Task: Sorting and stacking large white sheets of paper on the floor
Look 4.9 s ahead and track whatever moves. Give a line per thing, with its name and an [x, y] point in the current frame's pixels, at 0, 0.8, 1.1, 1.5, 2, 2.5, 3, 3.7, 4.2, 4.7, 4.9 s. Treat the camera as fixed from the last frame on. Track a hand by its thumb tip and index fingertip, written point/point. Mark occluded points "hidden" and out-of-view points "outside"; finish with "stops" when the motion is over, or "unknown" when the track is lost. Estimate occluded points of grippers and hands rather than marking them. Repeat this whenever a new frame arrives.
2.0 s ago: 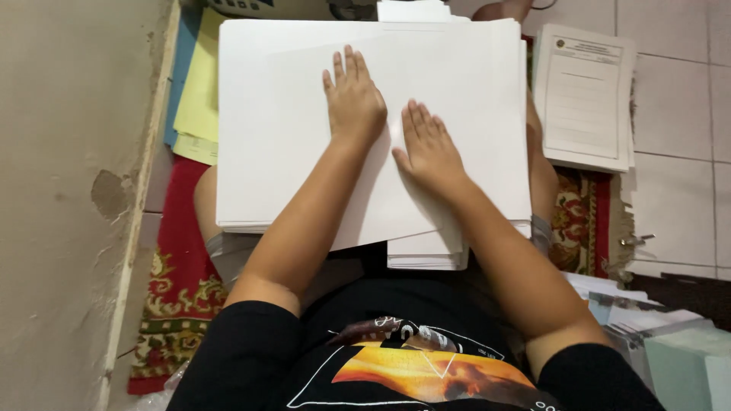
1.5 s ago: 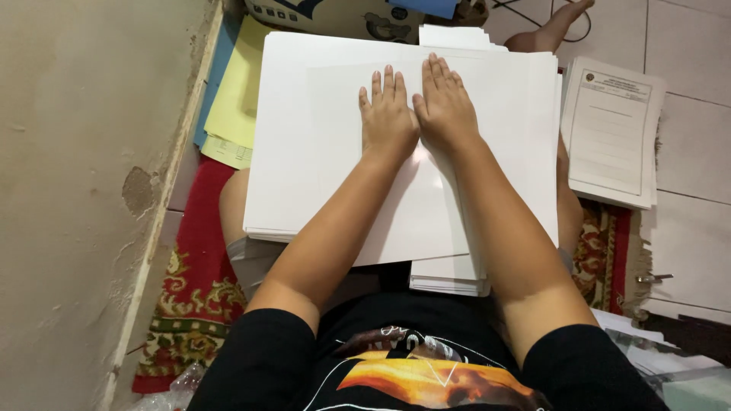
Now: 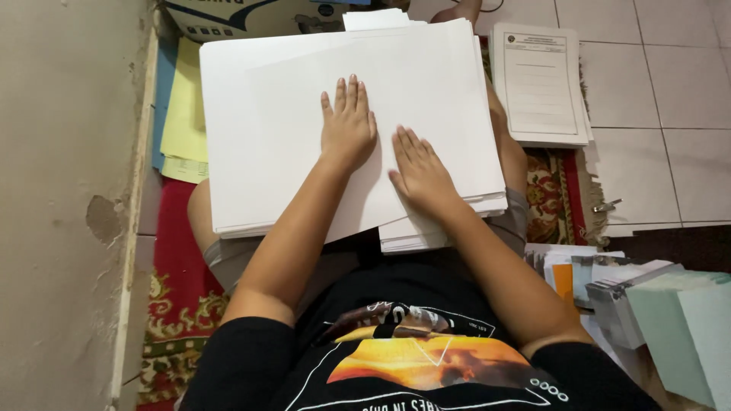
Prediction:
white printed paper folder: [326, 148] [379, 87] [416, 93] [420, 114] [552, 78] [541, 84] [533, 83] stops
white printed paper folder: [428, 97] [428, 97] [428, 97] [428, 97] [428, 97] [428, 97] [428, 97] [354, 130] stops
left hand: [371, 112]/[360, 83] [318, 193]/[338, 174] [367, 215]/[360, 206] [404, 195]/[425, 206] [399, 168]/[406, 164] [390, 156]/[395, 155] [393, 159]/[397, 154] [383, 241]/[385, 172] [381, 202]/[382, 178] [378, 192]/[377, 177] [379, 195]/[375, 177]
right hand: [391, 171]/[393, 135] [431, 215]/[406, 217] [468, 220]/[456, 202] [464, 211]/[464, 193] [566, 130]/[579, 136] [565, 119]/[564, 128] [550, 135]/[555, 127] [413, 233]/[409, 188] [419, 192]/[414, 182] [431, 183]/[424, 170] [439, 182]/[433, 162]

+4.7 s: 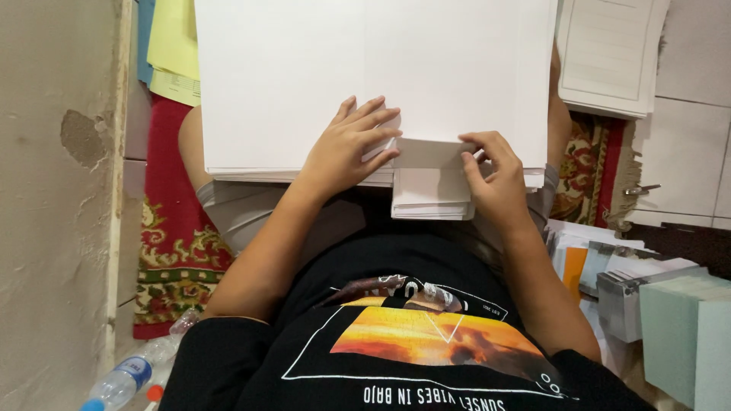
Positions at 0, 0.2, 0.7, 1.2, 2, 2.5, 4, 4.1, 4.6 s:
white printed paper folder: [375, 74] [374, 74] [375, 65] [375, 56] [375, 56] [377, 45] [298, 41] stops
left hand: [398, 154]/[400, 137] [398, 158]/[397, 135] [407, 155]/[414, 126] [410, 155]/[421, 118] [409, 173]/[422, 141] [416, 157]/[435, 142] [398, 171]/[424, 146] stops
right hand: [464, 155]/[459, 138] [472, 153]/[471, 128] [426, 160]/[438, 130] [423, 152]/[447, 109] [435, 137]/[458, 95] [574, 149]/[583, 122] [426, 148]/[434, 105] [430, 121]/[441, 79] [427, 92]/[447, 49]

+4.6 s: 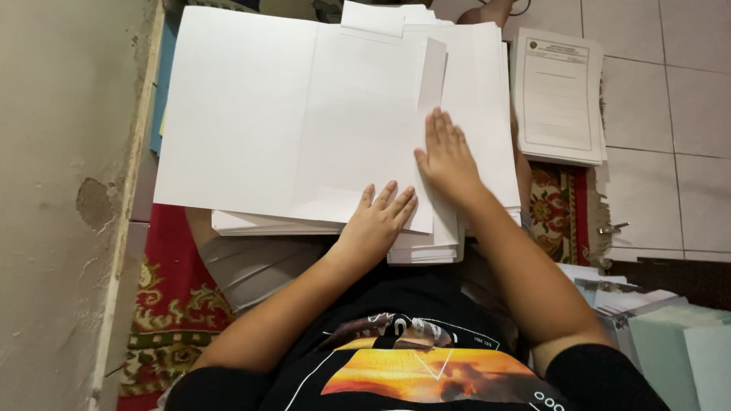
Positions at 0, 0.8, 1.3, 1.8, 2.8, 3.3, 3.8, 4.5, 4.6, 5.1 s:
white printed paper folder: [304, 118] [304, 118] [305, 119] [306, 118] [307, 118] [312, 121] [467, 191] [381, 141] stops
left hand: [392, 223]/[417, 199] [395, 223]/[415, 198] [392, 224]/[414, 198] [391, 224]/[414, 198] [394, 228]/[412, 204] [388, 214]/[412, 199] [361, 259]/[377, 253] [336, 131]/[307, 99] [354, 130]/[333, 98] [367, 114]/[361, 84]
right hand: [416, 153]/[429, 119] [419, 140]/[434, 105] [419, 116]/[435, 80] [420, 89]/[437, 56] [418, 78]/[437, 51] [447, 140]/[450, 105] [539, 149]/[546, 127] [451, 145]/[469, 117] [440, 149]/[454, 124] [388, 117]/[401, 83]

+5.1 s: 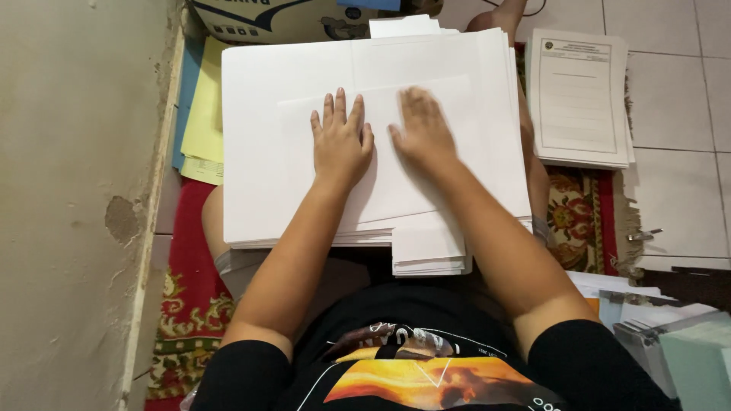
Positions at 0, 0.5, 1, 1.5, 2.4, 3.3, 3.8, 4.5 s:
left hand: [368, 127]/[361, 99] [362, 123]/[347, 95] [361, 123]/[343, 95] [365, 123]/[355, 95] [337, 169]/[303, 142] [354, 129]/[326, 101] stops
right hand: [390, 129]/[402, 95] [444, 140]/[466, 110] [448, 174]/[476, 145] [408, 134]/[433, 104] [437, 126]/[461, 97] [380, 134]/[394, 97] [396, 130]/[414, 95] [411, 130]/[429, 92]

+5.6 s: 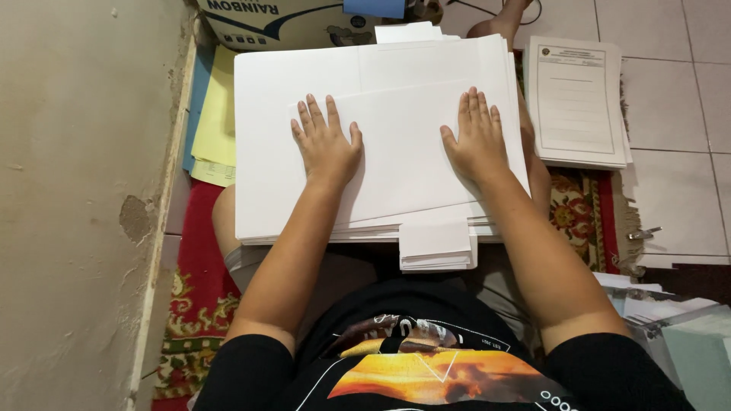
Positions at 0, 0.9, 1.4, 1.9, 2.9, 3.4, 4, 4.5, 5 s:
white printed paper folder: [388, 154] [387, 157] [388, 155] [386, 154] [389, 153] [386, 153] [387, 152] [386, 155] [407, 169]
left hand: [355, 128]/[329, 101] [355, 128]/[329, 101] [352, 127]/[327, 98] [352, 126]/[325, 98] [347, 184]/[306, 158] [384, 128]/[360, 97] [351, 169]/[333, 138] [354, 204]/[345, 169] [358, 219]/[345, 178]
right hand: [441, 127]/[464, 98] [439, 124]/[462, 94] [438, 117]/[461, 82] [386, 119]/[402, 83] [439, 133]/[458, 104] [385, 122]/[389, 89] [444, 125]/[465, 96] [449, 192]/[478, 165] [499, 169]/[495, 157]

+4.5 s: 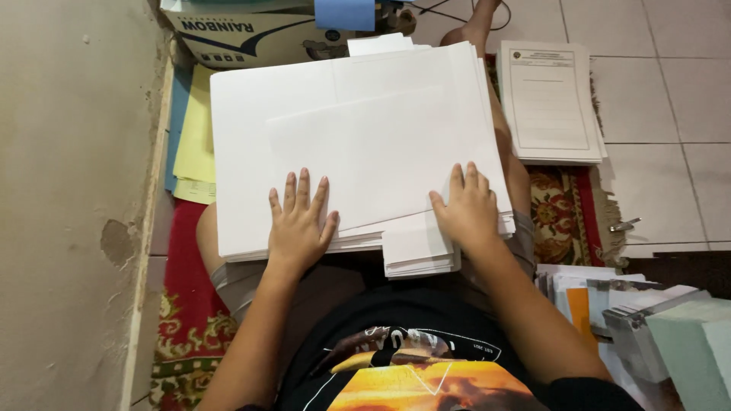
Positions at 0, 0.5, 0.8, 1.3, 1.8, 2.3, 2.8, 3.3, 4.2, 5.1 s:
white printed paper folder: [365, 163] [388, 178] [438, 173] [512, 96] [503, 103] [587, 85] [553, 97] [548, 103] stops
white unfolded paper folder: [326, 83] [326, 83] [326, 83] [326, 83] [326, 83] [326, 83] [326, 83] [326, 83] [355, 143] [357, 155]
left hand: [337, 213]/[327, 179] [341, 228]/[327, 188] [370, 219]/[390, 191] [431, 160]/[437, 146] [440, 151]/[447, 145] [422, 198]/[431, 169] [421, 199]/[430, 169] [420, 195]/[428, 168] [375, 207]/[379, 180] [383, 254]/[386, 181]
right hand: [430, 196]/[458, 168] [476, 170]/[472, 159] [543, 173]/[512, 173] [481, 208]/[469, 194] [509, 199]/[514, 202] [577, 144]/[584, 140] [555, 155]/[559, 154] [544, 156]/[540, 159] [423, 255]/[418, 222] [425, 256]/[415, 217]

